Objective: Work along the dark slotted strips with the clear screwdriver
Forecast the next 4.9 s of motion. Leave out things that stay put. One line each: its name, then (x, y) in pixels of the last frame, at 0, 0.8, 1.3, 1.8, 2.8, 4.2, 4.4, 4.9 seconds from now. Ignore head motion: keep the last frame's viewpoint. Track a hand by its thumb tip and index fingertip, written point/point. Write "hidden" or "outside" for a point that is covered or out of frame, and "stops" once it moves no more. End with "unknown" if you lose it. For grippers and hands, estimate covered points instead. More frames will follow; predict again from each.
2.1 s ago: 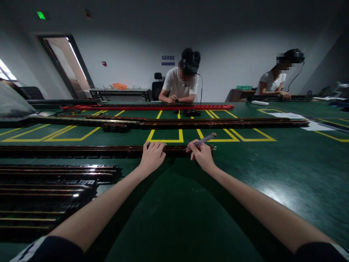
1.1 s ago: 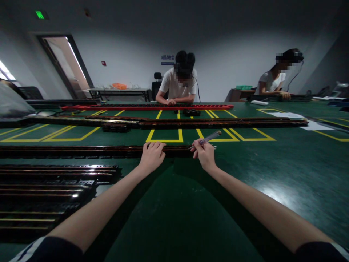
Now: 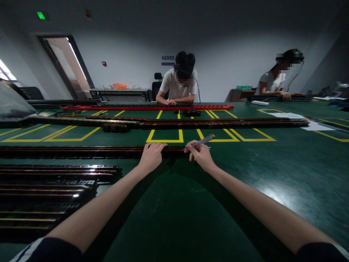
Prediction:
left hand: (159, 151)/(167, 145) (168, 152)/(167, 147) (165, 151)/(167, 145) (165, 151)/(167, 146) (162, 151)/(167, 146) (171, 153)/(166, 147) (170, 152)/(166, 146) (165, 151)/(167, 145)
right hand: (186, 144)/(187, 149) (192, 140)/(191, 147) (191, 141)/(191, 147) (193, 141)/(192, 147) (194, 140)/(193, 146) (188, 143)/(188, 149) stops

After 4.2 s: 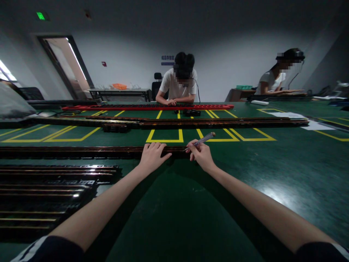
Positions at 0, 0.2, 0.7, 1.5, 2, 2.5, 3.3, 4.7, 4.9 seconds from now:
clear screwdriver: (202, 140) (202, 140) (202, 141) (206, 139) (207, 139) (208, 139) (206, 140) (202, 148) (200, 148)
right hand: (188, 143)/(188, 149) (188, 143)/(188, 149) (188, 143)/(188, 149) (192, 140)/(192, 147) (194, 139)/(193, 146) (196, 139)/(194, 146) (193, 140)/(192, 148) (193, 142)/(191, 142) (192, 142)/(189, 141)

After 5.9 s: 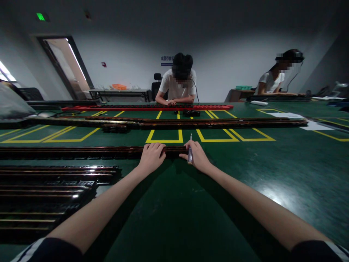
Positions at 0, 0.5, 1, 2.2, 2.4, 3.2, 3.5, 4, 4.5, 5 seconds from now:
long dark slotted strip: (90, 153) (90, 153) (90, 153) (92, 153) (92, 153) (101, 153) (102, 153) (101, 153) (111, 153) (110, 153)
right hand: (181, 155)/(186, 151) (179, 155)/(186, 152) (181, 154)/(185, 151) (183, 153)/(186, 151) (183, 153)/(187, 151) (190, 154)/(189, 150) (186, 153)/(188, 151) (186, 152)/(187, 150) (191, 151)/(190, 150) (189, 153)/(188, 151)

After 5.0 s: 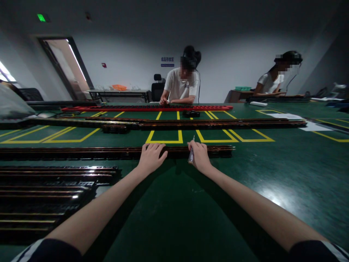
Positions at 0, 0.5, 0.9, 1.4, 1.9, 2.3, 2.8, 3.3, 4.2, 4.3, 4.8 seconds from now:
long dark slotted strip: (110, 154) (110, 154) (110, 153) (110, 154) (110, 153) (110, 153) (120, 153) (120, 153) (127, 153) (126, 153) (135, 153)

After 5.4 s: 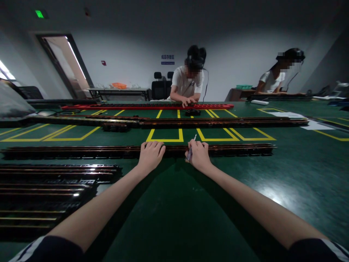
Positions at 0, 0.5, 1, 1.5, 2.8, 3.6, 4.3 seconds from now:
long dark slotted strip: (138, 152) (149, 152) (150, 151) (164, 152) (177, 150) (187, 151) (198, 151)
right hand: (187, 152)/(188, 151) (193, 149)/(190, 150) (188, 152)/(187, 151) (193, 149)/(188, 152) (191, 152)/(190, 151) (194, 148)/(190, 149) (195, 147)/(189, 150)

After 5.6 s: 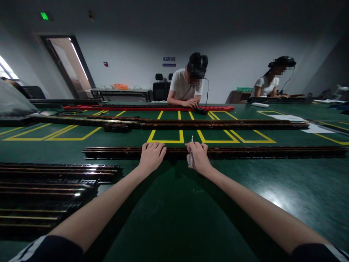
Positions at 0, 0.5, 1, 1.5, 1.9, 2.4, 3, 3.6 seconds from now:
long dark slotted strip: (215, 153) (218, 153) (226, 153) (228, 153) (234, 153) (238, 153) (244, 153) (252, 153)

